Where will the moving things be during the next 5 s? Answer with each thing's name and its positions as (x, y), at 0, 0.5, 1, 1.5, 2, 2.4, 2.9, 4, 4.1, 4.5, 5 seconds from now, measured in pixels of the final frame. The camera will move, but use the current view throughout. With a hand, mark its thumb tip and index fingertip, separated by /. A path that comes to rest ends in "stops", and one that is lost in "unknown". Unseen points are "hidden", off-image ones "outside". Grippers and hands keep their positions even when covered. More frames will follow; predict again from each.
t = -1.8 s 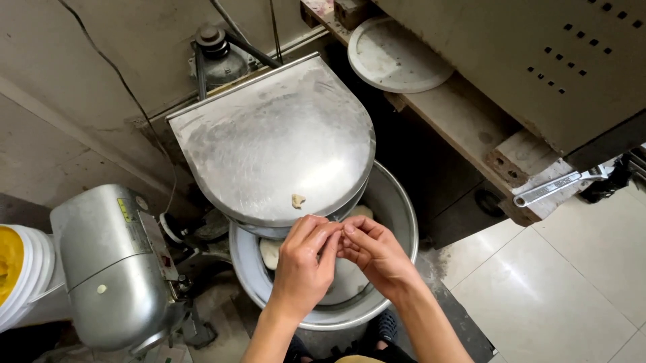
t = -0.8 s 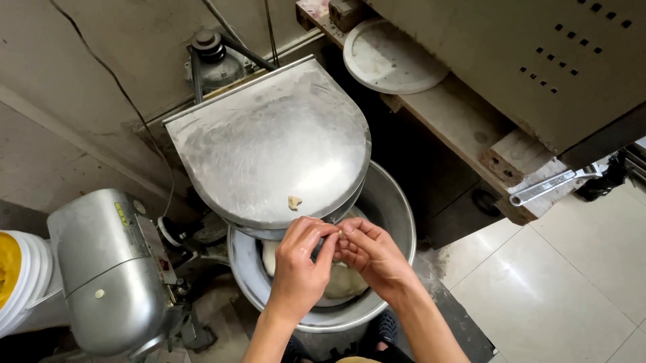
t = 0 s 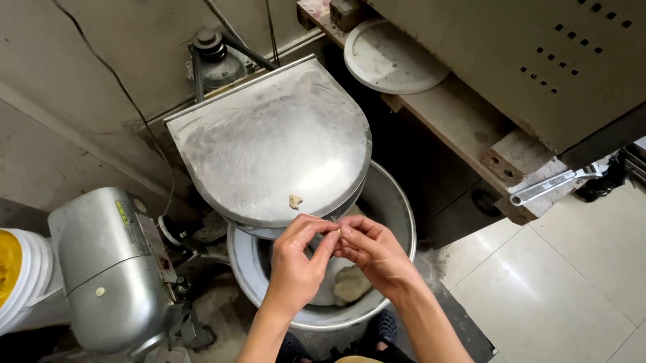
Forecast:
small dough lump: (295, 202) (295, 202) (295, 202) (295, 202) (295, 202) (295, 202) (295, 202) (295, 202) (295, 202) (296, 198) (336, 233)
left hand: (336, 232)/(338, 231) (336, 232)/(339, 231) (335, 235)/(336, 235) (336, 237)/(337, 238) (338, 235)/(342, 236) (346, 240)/(347, 232) (342, 239)/(344, 227) (311, 267)/(317, 243) (305, 256)/(309, 237) (297, 206)/(290, 194) (339, 235)/(348, 226)
right hand: (344, 229)/(341, 225) (344, 229)/(341, 218) (344, 230)/(340, 221) (346, 229)/(340, 228) (347, 232)/(345, 226) (352, 227)/(351, 233) (347, 228)/(342, 221) (370, 216)/(365, 215) (370, 217)/(365, 216) (364, 219)/(357, 218) (341, 232)/(335, 234)

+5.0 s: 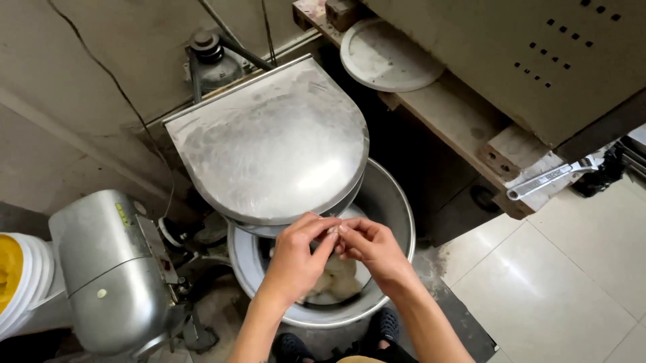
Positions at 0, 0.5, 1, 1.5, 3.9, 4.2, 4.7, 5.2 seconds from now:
small dough lump: (334, 230) (340, 232) hidden hidden hidden (300, 205) stops
tiny dough piece: hidden hidden (343, 229) (350, 228) hidden (353, 230) (342, 243) (345, 241)
left hand: (337, 232)/(346, 223) (340, 237)/(345, 231) (296, 203)/(303, 193) (308, 217)/(310, 200) (369, 199)/(375, 200) (349, 233)/(356, 228) (338, 243)/(347, 241) (339, 244)/(350, 235)
right hand: (339, 229)/(333, 232) (340, 232)/(335, 242) (346, 229)/(339, 231) (351, 226)/(348, 223) (373, 200)/(370, 201) (356, 232)/(353, 230) (344, 243)/(340, 240) (349, 241)/(343, 237)

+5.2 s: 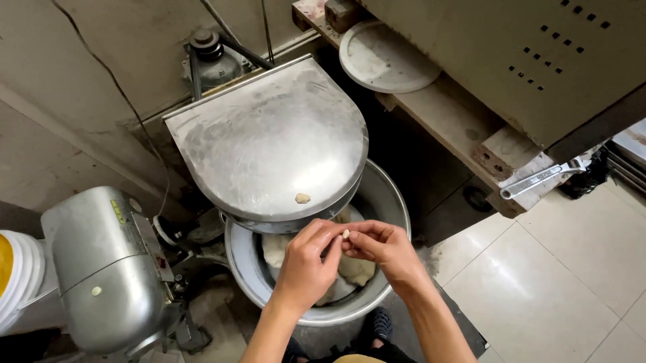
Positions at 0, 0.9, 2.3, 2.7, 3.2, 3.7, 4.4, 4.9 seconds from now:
left hand: (340, 237)/(351, 228) (343, 239)/(344, 240) (343, 242)/(346, 233) (342, 241)/(343, 238) stops

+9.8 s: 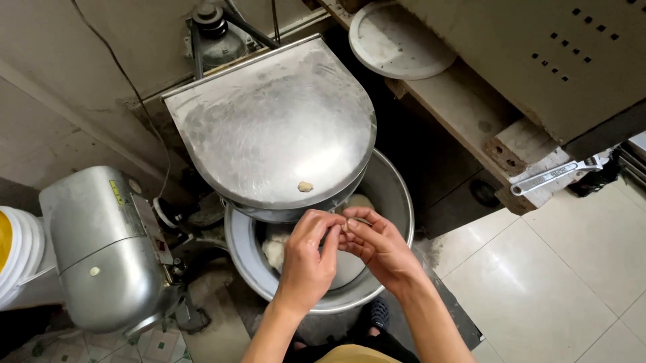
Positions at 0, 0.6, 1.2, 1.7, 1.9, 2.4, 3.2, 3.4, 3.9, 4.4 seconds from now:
small dough lump: (305, 187) (305, 187) (305, 187) (305, 187) (305, 187) (305, 187) (304, 185) (324, 194) (337, 225) (325, 210)
tiny dough piece: (344, 225) (345, 228) (342, 234) (305, 241) (296, 247) (295, 249) hidden hidden hidden hidden
left hand: (336, 227)/(343, 223) (345, 234)/(346, 225) (344, 242)/(348, 224) (312, 242)/(302, 248) (299, 250)/(296, 240) (293, 257)/(289, 233) (304, 192)/(297, 180) (324, 199)/(323, 192) (343, 228)/(346, 220) (290, 191)/(291, 185)
right hand: (348, 223)/(346, 215) (347, 220)/(344, 218) (345, 224)/(339, 215) (377, 207)/(365, 206) (376, 207)/(365, 207) (375, 210)/(364, 209) (373, 211)/(363, 207) (361, 210)/(352, 209) (343, 221)/(338, 224) (358, 214)/(350, 220)

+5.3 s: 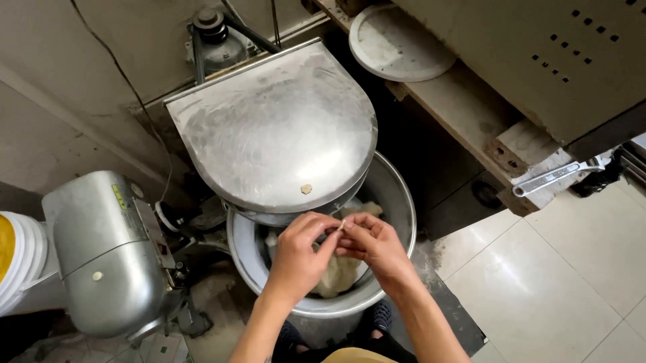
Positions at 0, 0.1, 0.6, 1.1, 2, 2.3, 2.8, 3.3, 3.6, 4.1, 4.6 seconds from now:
right hand: (344, 224)/(342, 226) (343, 225)/(339, 230) (345, 227)/(341, 225) (341, 232)/(334, 226) (341, 236)/(340, 235) (344, 232)/(341, 230) (347, 226)/(336, 225) stops

